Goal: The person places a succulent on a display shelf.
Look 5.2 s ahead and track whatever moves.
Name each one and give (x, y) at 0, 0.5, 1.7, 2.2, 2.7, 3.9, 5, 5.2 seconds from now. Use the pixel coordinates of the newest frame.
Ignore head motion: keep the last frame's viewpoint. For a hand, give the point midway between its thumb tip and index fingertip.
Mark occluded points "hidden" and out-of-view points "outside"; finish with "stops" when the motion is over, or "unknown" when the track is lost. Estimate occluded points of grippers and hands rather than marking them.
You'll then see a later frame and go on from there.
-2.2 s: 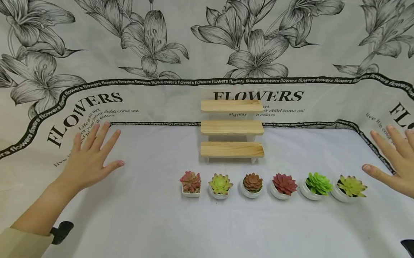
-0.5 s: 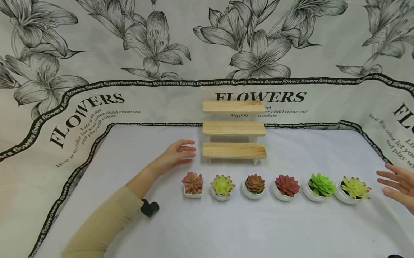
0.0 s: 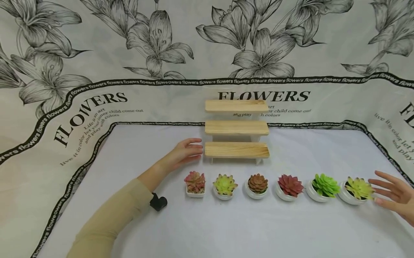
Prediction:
yellow-green succulent in round white pot: (356, 191) (356, 191) (360, 191) (368, 181) (368, 165) hidden (290, 113) (285, 109)
right hand: (376, 184) (363, 184) (364, 186) (375, 175) (373, 161) unknown

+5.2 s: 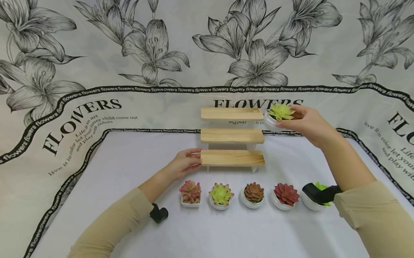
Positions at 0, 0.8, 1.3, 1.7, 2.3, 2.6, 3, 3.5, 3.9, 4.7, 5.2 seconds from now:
yellow-green succulent in round white pot: (279, 117) (249, 108) (233, 107) (224, 106) (218, 105) stops
right hand: (287, 113) (253, 107) (238, 105) (228, 104) (223, 105) (226, 105) (236, 108) (259, 118) (281, 128) (323, 161) (334, 180)

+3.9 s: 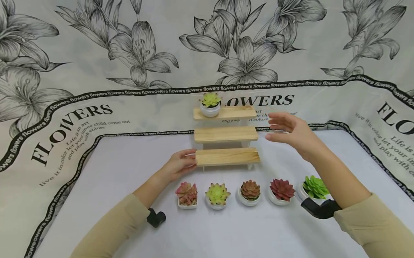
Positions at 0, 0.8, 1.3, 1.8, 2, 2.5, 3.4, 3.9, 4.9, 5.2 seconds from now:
bright green succulent in round white pot: (314, 190) (314, 190) (314, 190) (314, 190) (314, 190) (310, 191) (312, 181) (313, 169) (303, 132) (296, 127)
right hand: (273, 125) (315, 155) (327, 173) (324, 182) (322, 183) (318, 190) (321, 179) (322, 168) (309, 134) (301, 127)

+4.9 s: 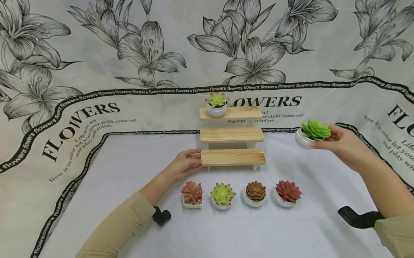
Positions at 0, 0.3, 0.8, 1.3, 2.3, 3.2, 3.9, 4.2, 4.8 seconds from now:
bright green succulent in round white pot: (312, 134) (305, 129) (297, 118) (282, 108) (253, 100) (247, 103) stops
right hand: (316, 136) (309, 129) (300, 118) (285, 109) (257, 101) (253, 103) (272, 106) (283, 115) (299, 153)

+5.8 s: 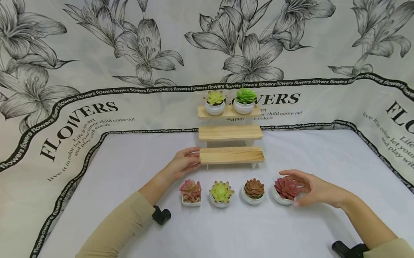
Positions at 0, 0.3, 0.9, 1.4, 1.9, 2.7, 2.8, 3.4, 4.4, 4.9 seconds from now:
dark red succulent in round white pot: (285, 191) (286, 191) (286, 185) (286, 173) (285, 163) (274, 148) (272, 146) (257, 137) (229, 128) (220, 128)
right hand: (292, 186) (289, 189) (290, 183) (289, 172) (290, 162) (277, 146) (276, 145) (260, 135) (233, 128) (224, 127)

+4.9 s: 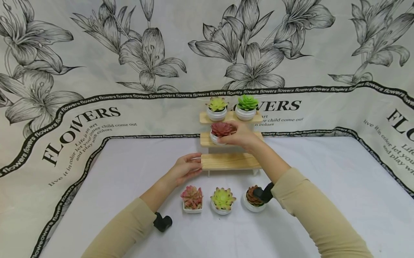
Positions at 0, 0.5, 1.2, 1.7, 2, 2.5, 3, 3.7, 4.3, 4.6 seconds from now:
brown succulent in round white pot: (254, 199) (254, 199) (254, 199) (254, 199) (254, 199) (254, 199) (254, 199) (257, 194) (259, 177) (261, 169)
right hand: (226, 133) (229, 132) (249, 134) (259, 150) (261, 164) (262, 183) (260, 194) (258, 193) (262, 176) (263, 167)

